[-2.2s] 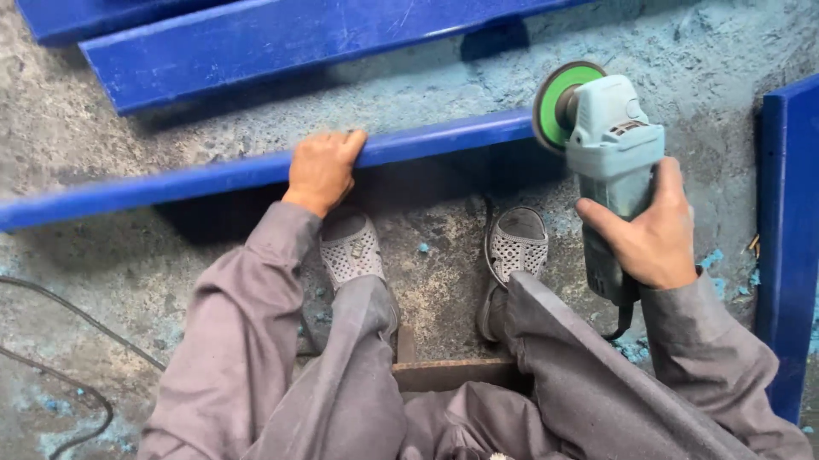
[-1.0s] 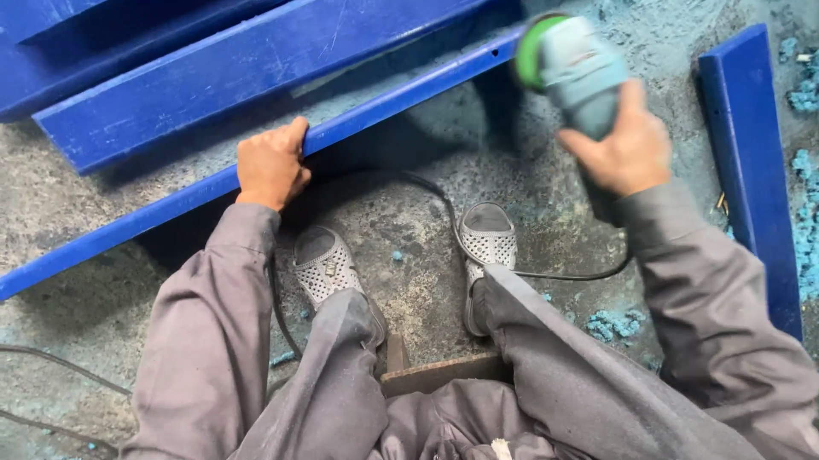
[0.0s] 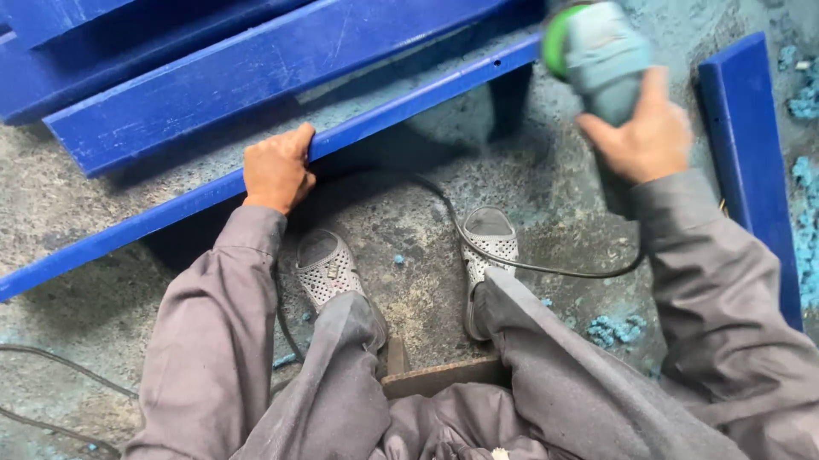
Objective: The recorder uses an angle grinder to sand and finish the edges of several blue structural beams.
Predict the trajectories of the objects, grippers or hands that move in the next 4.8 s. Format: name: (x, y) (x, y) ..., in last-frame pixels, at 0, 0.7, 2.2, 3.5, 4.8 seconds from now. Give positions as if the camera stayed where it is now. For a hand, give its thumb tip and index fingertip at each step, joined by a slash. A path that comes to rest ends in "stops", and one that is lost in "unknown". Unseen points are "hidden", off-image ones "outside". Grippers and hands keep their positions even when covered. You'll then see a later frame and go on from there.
angle grinder with green disc: (607, 84) (452, 125) (669, 168) (296, 170) (399, 137)
long blue beam: (288, 156) (286, 162) (365, 126) (336, 114) (335, 121)
left hand: (303, 163)/(304, 148) (309, 168)/(306, 148) (282, 188)/(285, 147) (213, 177)/(209, 158) (204, 199)/(201, 182)
right hand: (580, 119)/(641, 78) (459, 177)/(492, 120) (637, 195)/(691, 148) (316, 206)/(320, 150) (406, 181)/(435, 128)

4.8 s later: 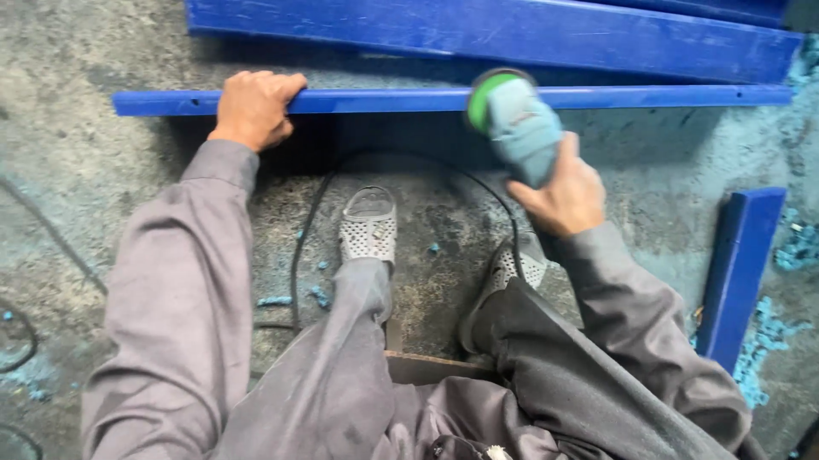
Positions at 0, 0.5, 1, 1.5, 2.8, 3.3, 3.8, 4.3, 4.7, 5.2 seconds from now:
angle grinder with green disc: (525, 138) (489, 129) (616, 147) (572, 137) (602, 127) (386, 96) (475, 107) (437, 95) (392, 82) (570, 142)
long blue beam: (450, 100) (474, 102) (450, 109) (452, 109) (571, 83) (545, 99) (544, 98) (550, 99) (546, 97) (549, 87)
left hand: (284, 111)/(295, 92) (279, 111)/(290, 93) (277, 124)/(280, 108) (268, 138)/(276, 114) (326, 81)/(320, 53) (312, 88)/(327, 52) (319, 82)/(329, 48) (316, 80)/(330, 45) (310, 83)/(328, 44) (309, 80)/(320, 49)
right hand: (511, 179)/(562, 144) (486, 177)/(528, 136) (583, 172)/(642, 151) (556, 181)/(605, 150) (575, 158)/(630, 135) (393, 147)/(423, 90) (467, 155)/(511, 110) (433, 147)/(474, 94) (395, 137)/(431, 77) (541, 169)/(595, 143)

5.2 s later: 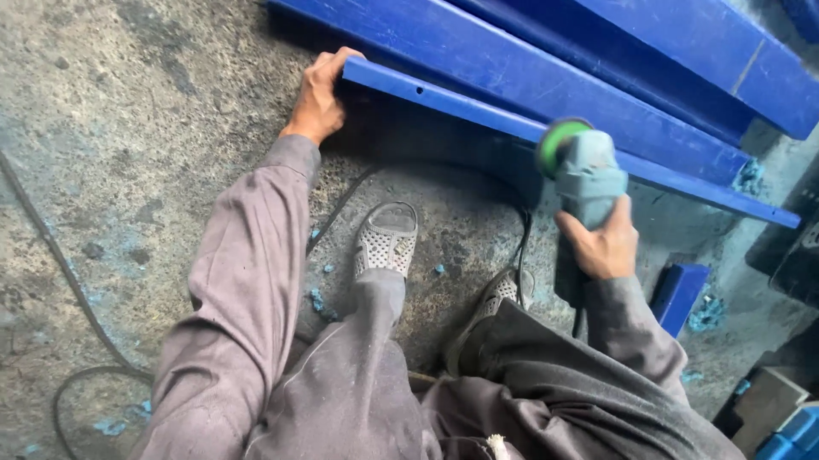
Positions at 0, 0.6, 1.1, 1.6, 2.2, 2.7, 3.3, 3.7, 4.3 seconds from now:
angle grinder with green disc: (586, 194) (512, 154) (657, 265) (682, 354) (699, 372) (706, 384) (744, 427) outside (692, 409)
long blue beam: (576, 143) (575, 143) (610, 147) (623, 159) (518, 219) (467, 253) (579, 258) (737, 393) (757, 394)
left hand: (339, 90)/(362, 63) (324, 93)/(343, 71) (319, 105)/(330, 72) (593, 183)/(628, 142) (429, 209)/(464, 186) (377, 241)/(399, 211) (483, 197)/(535, 201) (669, 398)/(718, 421) (508, 102)/(517, 74)
right hand: (560, 214)/(605, 198) (500, 201)/(546, 165) (639, 270)/(666, 252) (676, 358)/(682, 342) (702, 379)/(690, 358) (716, 394)/(692, 370) (756, 448)/(733, 411) outside (690, 421)/(679, 389)

